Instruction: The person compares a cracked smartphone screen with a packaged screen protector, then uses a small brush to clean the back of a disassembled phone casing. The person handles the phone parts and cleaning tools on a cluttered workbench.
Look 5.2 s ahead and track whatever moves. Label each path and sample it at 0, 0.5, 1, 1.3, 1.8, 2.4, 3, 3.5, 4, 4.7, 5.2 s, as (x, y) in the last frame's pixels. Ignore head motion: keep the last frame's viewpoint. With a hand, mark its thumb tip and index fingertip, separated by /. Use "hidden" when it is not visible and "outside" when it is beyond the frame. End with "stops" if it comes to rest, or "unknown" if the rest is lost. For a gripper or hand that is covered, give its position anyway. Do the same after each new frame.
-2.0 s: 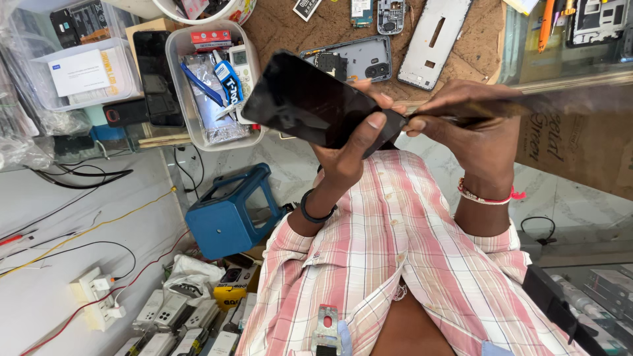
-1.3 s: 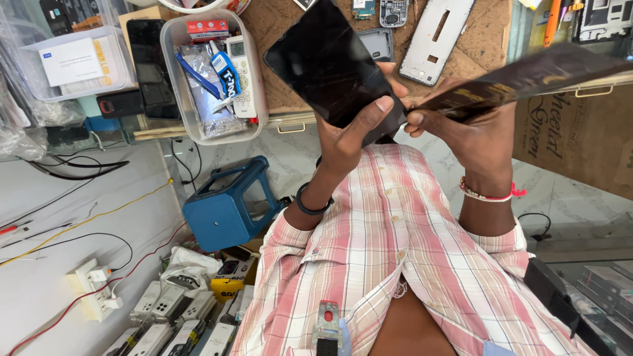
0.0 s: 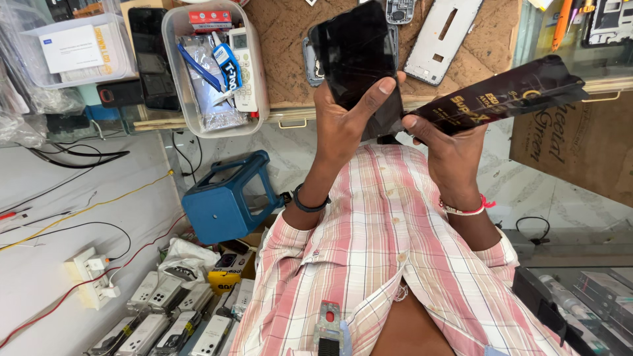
cracked black smartphone screen: (359, 69) (378, 76) (383, 85) (388, 92) (389, 97) (388, 107) (387, 110) (385, 109) (377, 110) (356, 95) (348, 92)
black screen protector sheet with gold lettering: (497, 96) (501, 78) (500, 99) (502, 98) (507, 90) (503, 103) (497, 86) (494, 85) (482, 77) (494, 108) (493, 115)
left hand: (388, 83)/(389, 70) (400, 89)/(406, 74) (397, 94)/(398, 88) (400, 102)/(404, 95) (403, 100)/(403, 104) (397, 85)/(409, 73) (393, 90)/(406, 78) (391, 86)/(404, 80) (384, 89)/(398, 84) (347, 71)/(367, 60) (326, 68)/(349, 63)
right hand: (408, 119)/(422, 113) (414, 124)/(428, 96) (416, 127)/(433, 118) (418, 125)/(437, 118) (422, 122)/(436, 118) (422, 122)/(435, 125) (425, 121)/(429, 119) (419, 120)/(426, 123) (414, 126)/(422, 111) (413, 137)/(426, 128) (423, 132)/(449, 121)

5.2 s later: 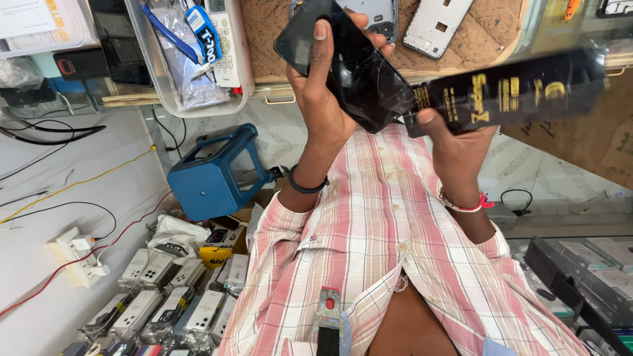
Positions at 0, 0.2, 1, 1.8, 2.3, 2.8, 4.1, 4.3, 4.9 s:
cracked black smartphone screen: (346, 65) (346, 65) (342, 63) (334, 64) (359, 60) (371, 60) (385, 65) (385, 67) (390, 64)
black screen protector sheet with gold lettering: (506, 93) (502, 112) (496, 99) (475, 94) (486, 75) (487, 69) (489, 35) (487, 34) (480, 30)
left hand: (320, 35)/(347, 29) (317, 34)/(348, 31) (307, 32)/(344, 23) (295, 33)/(333, 22) (352, 26)/(382, 23) (371, 26)/(394, 22) (389, 38)/(394, 31) (381, 41)/(381, 28) (396, 35)/(400, 35)
right hand: (427, 112)/(455, 100) (421, 110)/(443, 98) (415, 99)/(433, 91) (423, 95)/(434, 90) (446, 74)/(468, 63) (433, 80)/(463, 60) (426, 77)/(431, 61) (429, 75)/(431, 69) (431, 74)/(435, 54)

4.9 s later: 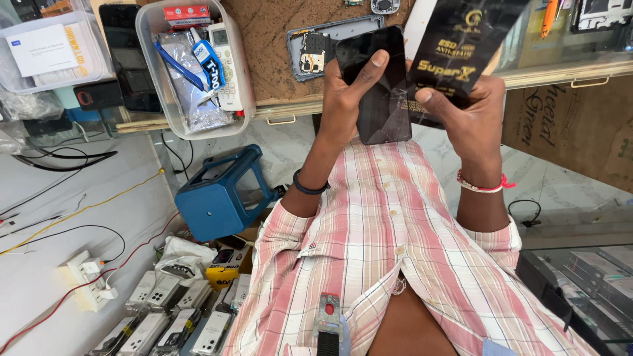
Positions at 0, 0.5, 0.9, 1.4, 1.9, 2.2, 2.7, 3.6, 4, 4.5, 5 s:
cracked black smartphone screen: (378, 86) (378, 88) (379, 90) (379, 96) (380, 97) (383, 100) (380, 102) (363, 113) (366, 102) (354, 79) (330, 89)
black screen protector sheet with gold lettering: (455, 54) (451, 56) (455, 53) (450, 62) (452, 62) (451, 66) (445, 68) (435, 92) (431, 74) (406, 41) (406, 63)
left hand: (381, 61)/(385, 60) (382, 67)/(388, 60) (359, 59)/(389, 37) (377, 56)/(398, 44) (380, 63)/(400, 45) (388, 62)/(400, 62) (383, 68)/(400, 62) (388, 84)/(402, 86) (380, 69)/(402, 66) (336, 40)/(374, 48) (317, 59)/(353, 51)
right hand: (415, 94)/(417, 76) (411, 85)/(418, 85) (418, 71)/(423, 69) (416, 74)/(424, 70) (425, 64)/(431, 69) (422, 64)/(428, 70) (423, 70)/(429, 75) (414, 81)/(420, 70) (411, 60)/(415, 50) (389, 30)/(400, 29) (397, 51)/(399, 34)

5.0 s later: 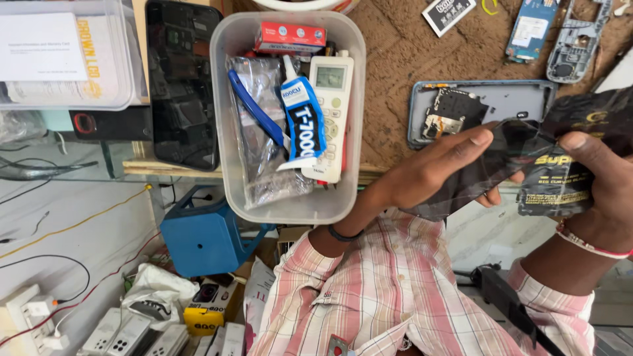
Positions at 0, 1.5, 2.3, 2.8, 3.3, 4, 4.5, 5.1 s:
cracked black smartphone screen: (473, 170) (465, 174) (468, 166) (468, 167) (517, 194) (527, 194) (550, 181) (570, 207)
black screen protector sheet with gold lettering: (574, 153) (551, 155) (553, 154) (556, 146) outside outside outside outside
left hand: (479, 137)/(504, 126) (469, 143)/(497, 152) (470, 135)/(490, 159) (469, 138)/(499, 151) (507, 161)/(520, 193) (551, 158)/(520, 133) (563, 168)/(551, 118) (597, 187)/(574, 188)
right hand: (564, 137)/(566, 116) (544, 147)/(544, 139) (543, 151)/(538, 140) (549, 146)/(555, 140) outside outside outside outside

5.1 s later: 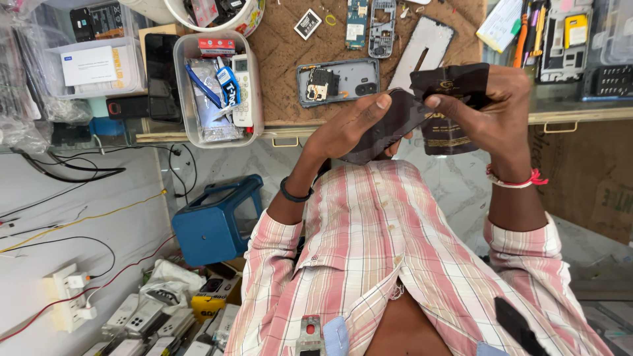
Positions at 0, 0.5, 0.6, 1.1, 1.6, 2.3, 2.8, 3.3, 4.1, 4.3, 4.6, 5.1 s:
cracked black smartphone screen: (383, 127) (384, 128) (385, 123) (383, 116) (381, 118) (384, 110) (392, 91) (474, 71) (396, 85) (404, 88) (413, 90) (448, 87)
black screen protector sheet with gold lettering: (450, 105) (449, 110) (449, 108) (438, 102) (439, 105) (432, 81) (446, 44) (508, 46) (457, 43) (460, 47) (482, 49) (507, 53)
left hand: (377, 105)/(394, 118) (377, 122)/(388, 104) (366, 101)/(375, 95) (367, 90)/(377, 86) (374, 91)/(381, 88) (373, 101)/(385, 80) (361, 103)/(350, 61) (185, 100)/(167, 79) (365, 75)/(379, 61) (368, 85)/(382, 64) (386, 87)/(398, 60) (216, 88)/(165, 63)
right hand: (428, 97)/(435, 86) (432, 98)/(439, 94) (432, 91)/(443, 92) (425, 89)/(436, 90) (425, 97)/(437, 90) (419, 80)/(427, 81) (412, 93)/(430, 63) (507, 85)/(505, 90) (421, 92)/(440, 72) (437, 98)/(453, 83) (473, 90)/(490, 79) (473, 90)/(490, 80)

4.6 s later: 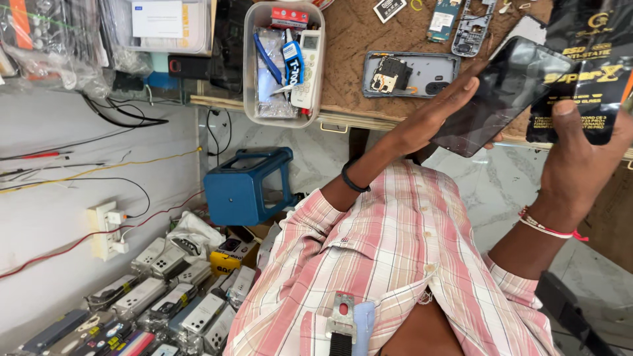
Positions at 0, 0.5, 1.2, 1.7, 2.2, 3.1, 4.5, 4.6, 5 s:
cracked black smartphone screen: (491, 97) (531, 100) (556, 98) (558, 101) (541, 108) (512, 79) (484, 134) (485, 137) (490, 117)
black screen protector sheet with gold lettering: (586, 64) (615, 73) (609, 88) (611, 96) (624, 88) (603, 48) (583, 109) (594, 108) (610, 101)
left hand: (462, 88)/(479, 61) (284, 61)/(240, 27) (253, 71)/(226, 43) (246, 71)/(216, 47) (345, 100)/(329, 82) (490, 54)/(523, 55) (480, 118)/(486, 106) (481, 122)/(492, 117) (470, 101)/(473, 87)
right hand: (563, 108)/(585, 99) (561, 108)/(583, 100) (588, 120)/(584, 123) (591, 123)/(584, 129) (586, 117)/(593, 114) (604, 69)/(602, 82) (565, 117)/(578, 113) (562, 124)/(577, 115) (567, 113)/(569, 125)

